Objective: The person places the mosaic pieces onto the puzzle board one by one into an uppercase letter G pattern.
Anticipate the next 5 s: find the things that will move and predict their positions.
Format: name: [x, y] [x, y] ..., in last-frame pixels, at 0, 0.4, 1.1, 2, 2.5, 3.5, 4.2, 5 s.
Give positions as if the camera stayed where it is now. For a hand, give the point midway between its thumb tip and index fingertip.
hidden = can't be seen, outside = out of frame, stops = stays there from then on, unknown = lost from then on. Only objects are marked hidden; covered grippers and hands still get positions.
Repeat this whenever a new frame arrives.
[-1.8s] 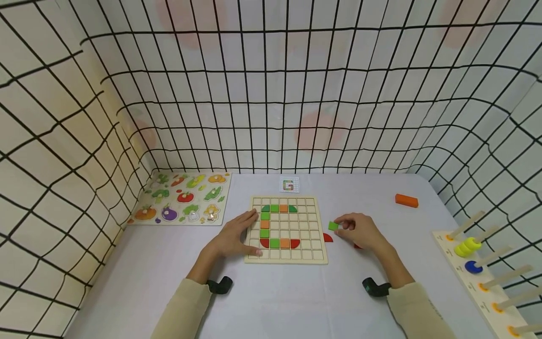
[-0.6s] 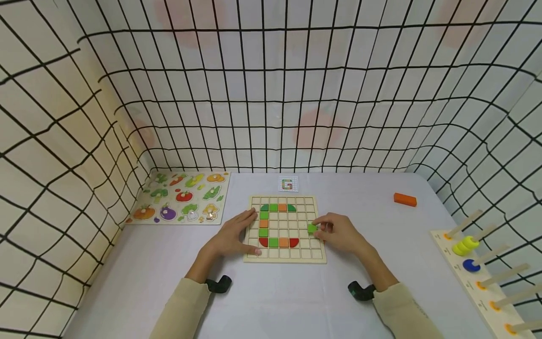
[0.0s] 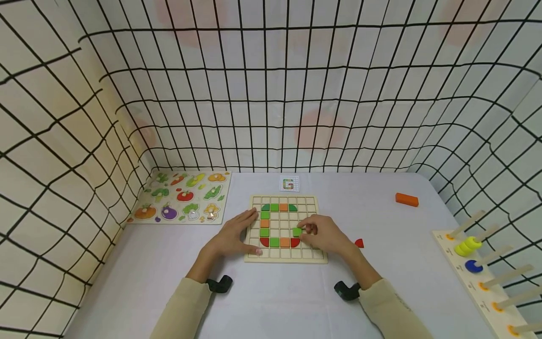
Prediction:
red quarter-circle tile: hidden hidden hidden [327, 236] [327, 235] [326, 227] [309, 222] [295, 221]
right hand: [302, 232] [301, 232] [302, 230] [330, 231] [329, 237] [328, 229] [311, 224] [296, 222]

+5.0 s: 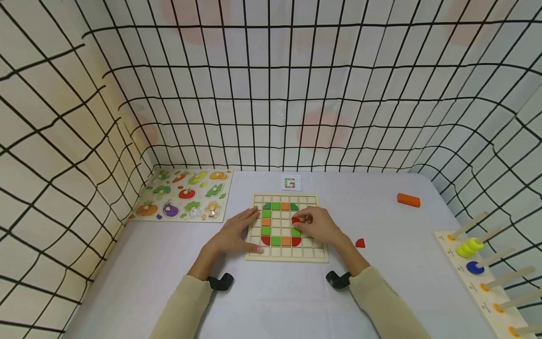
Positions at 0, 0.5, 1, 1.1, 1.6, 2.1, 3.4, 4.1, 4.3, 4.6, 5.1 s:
red quarter-circle tile: [361, 243] [361, 243] [361, 243] [361, 243] [361, 243] [361, 243] [359, 241] [339, 225] [331, 221] [315, 219] [295, 220]
right hand: [297, 221] [297, 222] [298, 221] [301, 221] [328, 220] [352, 228] [365, 241] [345, 226] [336, 222] [321, 220] [300, 219]

